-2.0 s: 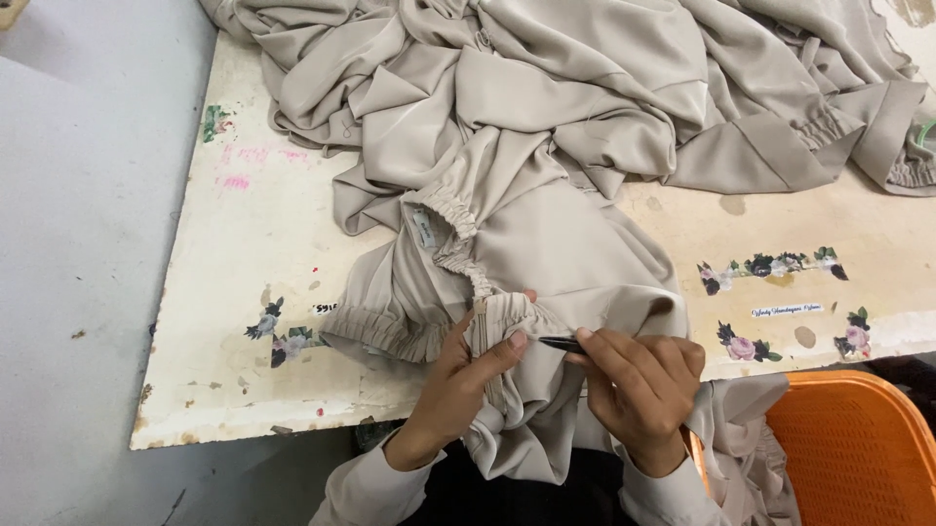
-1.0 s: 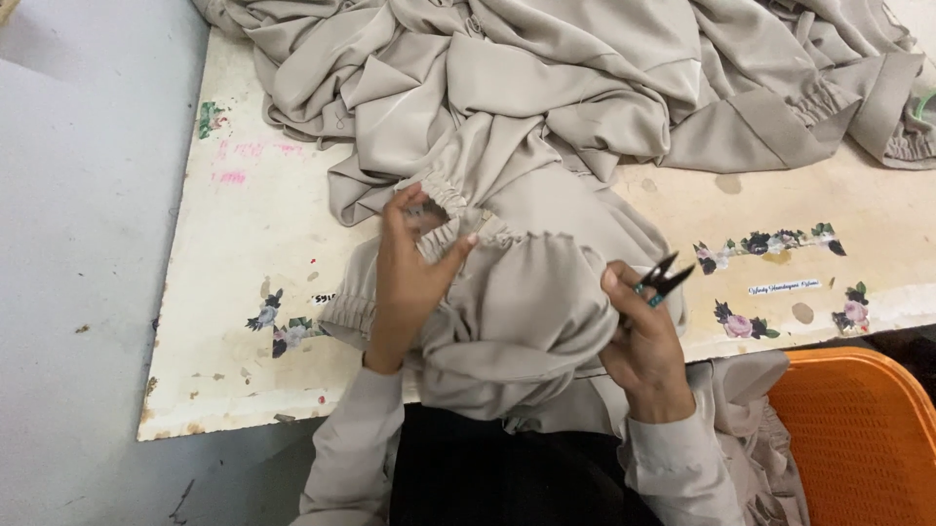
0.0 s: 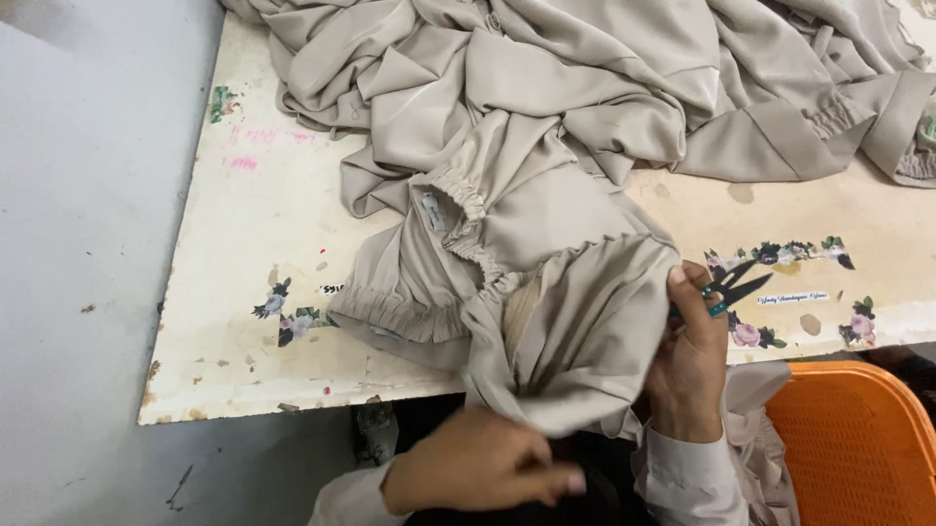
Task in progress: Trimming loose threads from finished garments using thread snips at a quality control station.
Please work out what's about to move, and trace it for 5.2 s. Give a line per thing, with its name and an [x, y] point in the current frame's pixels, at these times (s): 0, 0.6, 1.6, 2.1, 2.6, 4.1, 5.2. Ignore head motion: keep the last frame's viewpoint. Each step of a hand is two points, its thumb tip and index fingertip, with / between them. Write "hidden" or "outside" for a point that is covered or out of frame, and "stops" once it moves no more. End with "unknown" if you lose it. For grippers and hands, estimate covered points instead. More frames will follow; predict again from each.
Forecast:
black and teal thread snips: [722, 291] [685, 308] [747, 327] [598, 346] [625, 321] [632, 311] [644, 310]
beige satin garment: [570, 333] [568, 344] [602, 336] [537, 361] [525, 348] [533, 345] [522, 345]
left hand: [572, 473]/[535, 474] [526, 347]/[534, 356] [541, 340]/[541, 342] [576, 239]/[570, 249] [538, 206]/[542, 226] [527, 188]/[536, 190] [534, 278]/[546, 242]
right hand: [674, 273]/[681, 277] [631, 294]/[635, 294] [709, 294]/[710, 288] [547, 346]/[558, 327] [591, 329]/[628, 291] [580, 291]/[580, 303] [587, 292]/[580, 299]

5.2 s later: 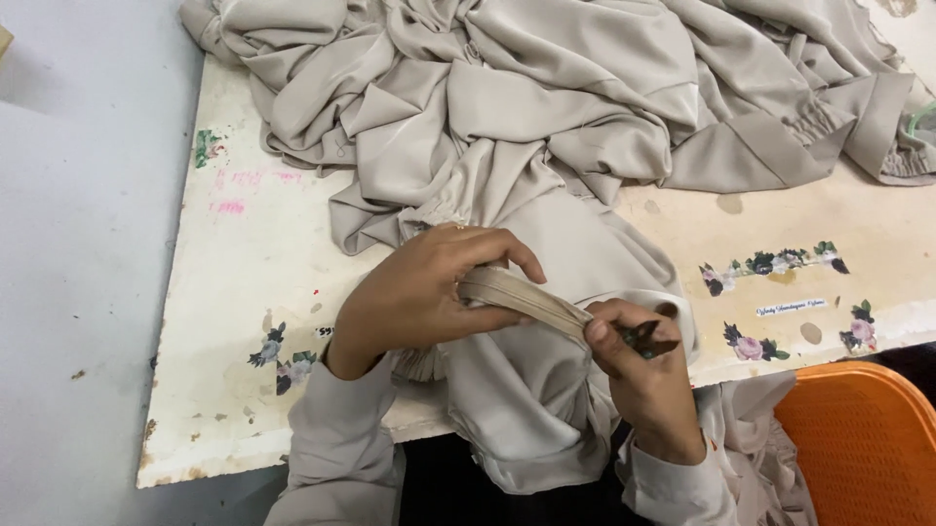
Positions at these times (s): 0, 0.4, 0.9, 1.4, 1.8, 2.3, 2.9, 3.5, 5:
black and teal thread snips: [643, 340] [599, 377] [660, 360] [644, 355] [622, 358] [647, 365] [690, 410] [604, 345] [628, 368]
left hand: [530, 321]/[539, 284] [525, 305]/[554, 297] [568, 346]/[553, 343] [568, 310]/[490, 309] [573, 312]/[495, 312] [551, 277]/[544, 308] [579, 299]/[560, 285] [571, 289]/[566, 276] [584, 300]/[532, 281]
right hand: [584, 325]/[579, 332] [570, 342]/[587, 329] [607, 337]/[603, 350] [625, 355]/[641, 345] [607, 354]/[620, 350] [609, 344]/[609, 352] [652, 388]/[647, 398] [601, 352]/[612, 331] [576, 339]/[610, 353]

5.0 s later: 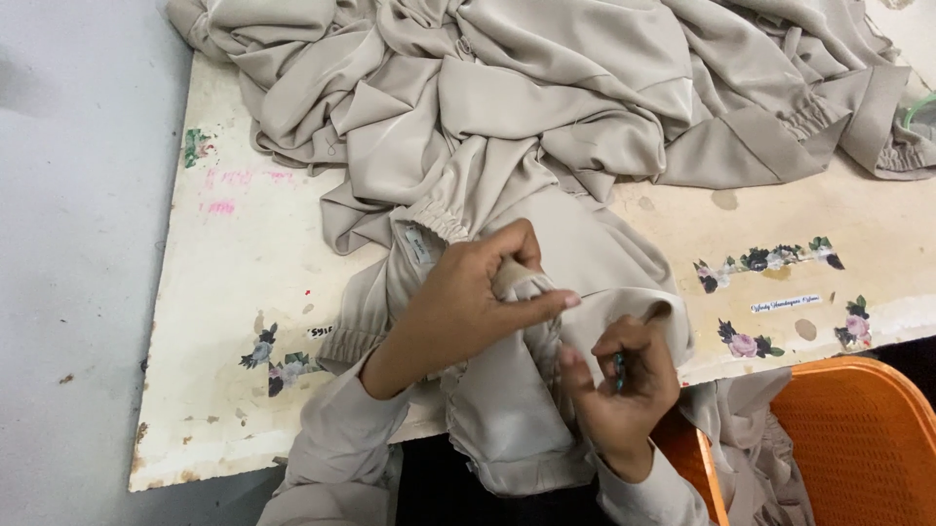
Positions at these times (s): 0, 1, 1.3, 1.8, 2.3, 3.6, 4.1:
black and teal thread snips: [619, 368] [650, 368] [661, 359] [608, 377] [694, 347] [677, 352] [606, 333]
beige satin garment: [515, 397] [528, 389] [527, 392] [523, 384] [521, 366] [529, 369] [521, 377]
left hand: [573, 301]/[521, 282] [556, 254]/[558, 247] [562, 327]/[544, 308] [535, 247]/[533, 245] [473, 265]/[478, 212] [509, 234]/[490, 244] [527, 246]/[513, 263]
right hand: [567, 340]/[601, 354] [588, 354]/[603, 334] [598, 339]/[619, 320] [567, 356]/[587, 335] [638, 336]/[652, 313] [617, 336]/[624, 334] [595, 332]/[615, 310]

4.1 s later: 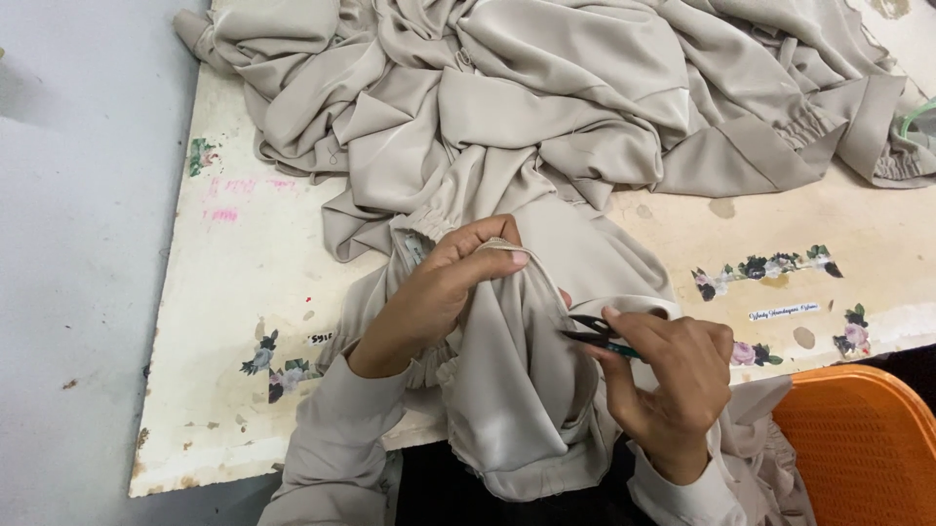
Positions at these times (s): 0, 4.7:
beige satin garment: [519, 380] [588, 243]
left hand: [525, 251]/[512, 268] [433, 263]/[467, 230]

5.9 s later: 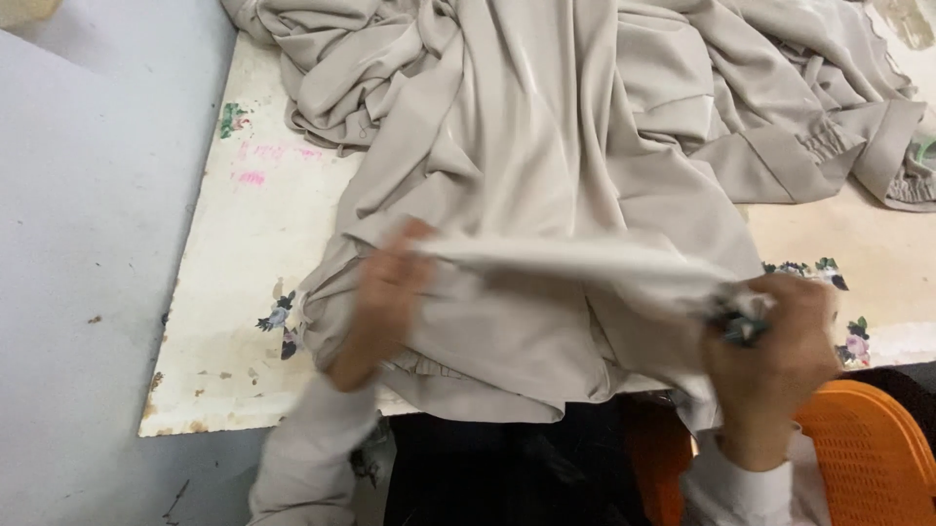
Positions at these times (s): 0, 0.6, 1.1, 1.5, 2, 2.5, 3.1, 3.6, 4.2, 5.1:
black and teal thread snips: [734, 320] [624, 286] [670, 329] [675, 347] [717, 317] [644, 359] [909, 339] [706, 336] [768, 327] [708, 372]
beige satin garment: [541, 226] [502, 220] [492, 217] [491, 210] [506, 216] [480, 219] [540, 205] [556, 216] [557, 230] [542, 238]
left hand: [419, 265]/[427, 237] [241, 213]/[219, 212] [518, 310]/[543, 292] [381, 258]/[391, 260] [322, 259]/[323, 272] [546, 366]/[558, 347] [300, 269]/[301, 247] [513, 312]/[517, 301] [480, 327]/[481, 322] [502, 358]/[505, 354]
right hand: [706, 288]/[749, 293] [606, 296]/[606, 255] [648, 330]/[639, 304] [639, 344]/[640, 321] [691, 319]/[695, 304] [631, 364]/[603, 340] outside [649, 314]/[686, 262] [735, 291]/[733, 305] [655, 344]/[659, 346]

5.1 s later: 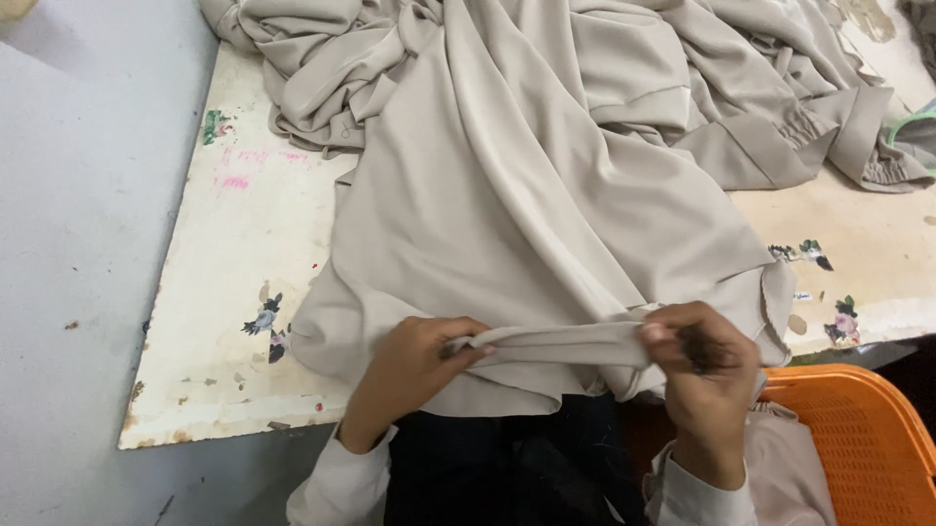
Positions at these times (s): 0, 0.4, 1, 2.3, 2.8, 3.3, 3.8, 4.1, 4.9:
black and teal thread snips: [699, 351] [827, 329] [732, 297] [642, 361] [732, 338] [803, 319] [773, 303] [685, 322] [583, 341]
beige satin garment: [526, 226] [535, 224] [531, 212] [603, 226] [585, 241] [543, 242] [554, 240] [565, 237] [585, 236]
left hand: [492, 349]/[495, 346] [396, 324]/[401, 305] [438, 321]/[445, 320] [529, 350]/[545, 331] [339, 262]/[342, 250] [350, 286]/[359, 293] [439, 302]/[410, 279] [506, 339]/[468, 293] [543, 353]/[520, 313]
right hand: [645, 327]/[649, 328] [781, 303]/[787, 310] [696, 281]/[708, 259] [623, 366]/[595, 341] [916, 345]/[895, 362] [769, 291]/[776, 289] [757, 292]/[771, 282] [657, 314]/[677, 294] [596, 337]/[594, 329]

